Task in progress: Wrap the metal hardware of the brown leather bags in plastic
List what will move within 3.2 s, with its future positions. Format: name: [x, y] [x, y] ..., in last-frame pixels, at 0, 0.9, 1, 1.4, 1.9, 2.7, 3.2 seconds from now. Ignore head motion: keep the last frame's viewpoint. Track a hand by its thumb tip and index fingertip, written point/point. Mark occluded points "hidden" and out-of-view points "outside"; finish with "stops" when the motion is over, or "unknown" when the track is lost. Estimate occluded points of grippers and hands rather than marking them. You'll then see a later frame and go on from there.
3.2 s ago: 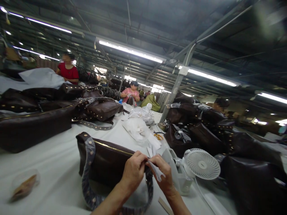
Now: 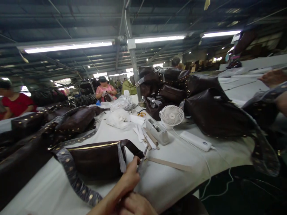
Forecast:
brown leather bag with plastic-wrapped studded strap: hidden [92, 165] [92, 165] [96, 161] [99, 158] [99, 160] [80, 167]
right hand: [121, 214]/[120, 214] [161, 159]/[162, 160] [162, 157]/[163, 158] [159, 159]/[158, 161] [160, 152]/[161, 150] [165, 162]/[166, 168] [126, 148]/[116, 140]

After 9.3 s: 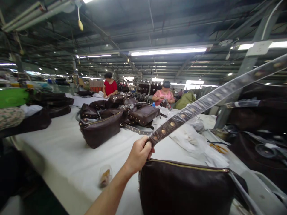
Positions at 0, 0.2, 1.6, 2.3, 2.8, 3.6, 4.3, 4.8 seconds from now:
brown leather bag with plastic-wrapped studded strap: [186, 191] [181, 181] [183, 174] [186, 168] [192, 168] [206, 195] [220, 213] [207, 214]

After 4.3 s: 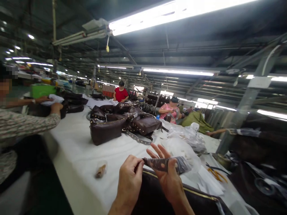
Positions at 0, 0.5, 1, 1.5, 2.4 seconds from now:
brown leather bag with plastic-wrapped studded strap: [177, 200] [169, 200] [174, 209] [188, 214] outside
left hand: [143, 161]/[146, 166] [140, 167]/[142, 169] [140, 170]/[141, 177] [155, 168]/[160, 167] [224, 201]/[211, 178]
right hand: [175, 157]/[159, 147] [169, 166]/[153, 160] [169, 171]/[151, 167] [190, 134]/[174, 138] [213, 162]/[206, 170]

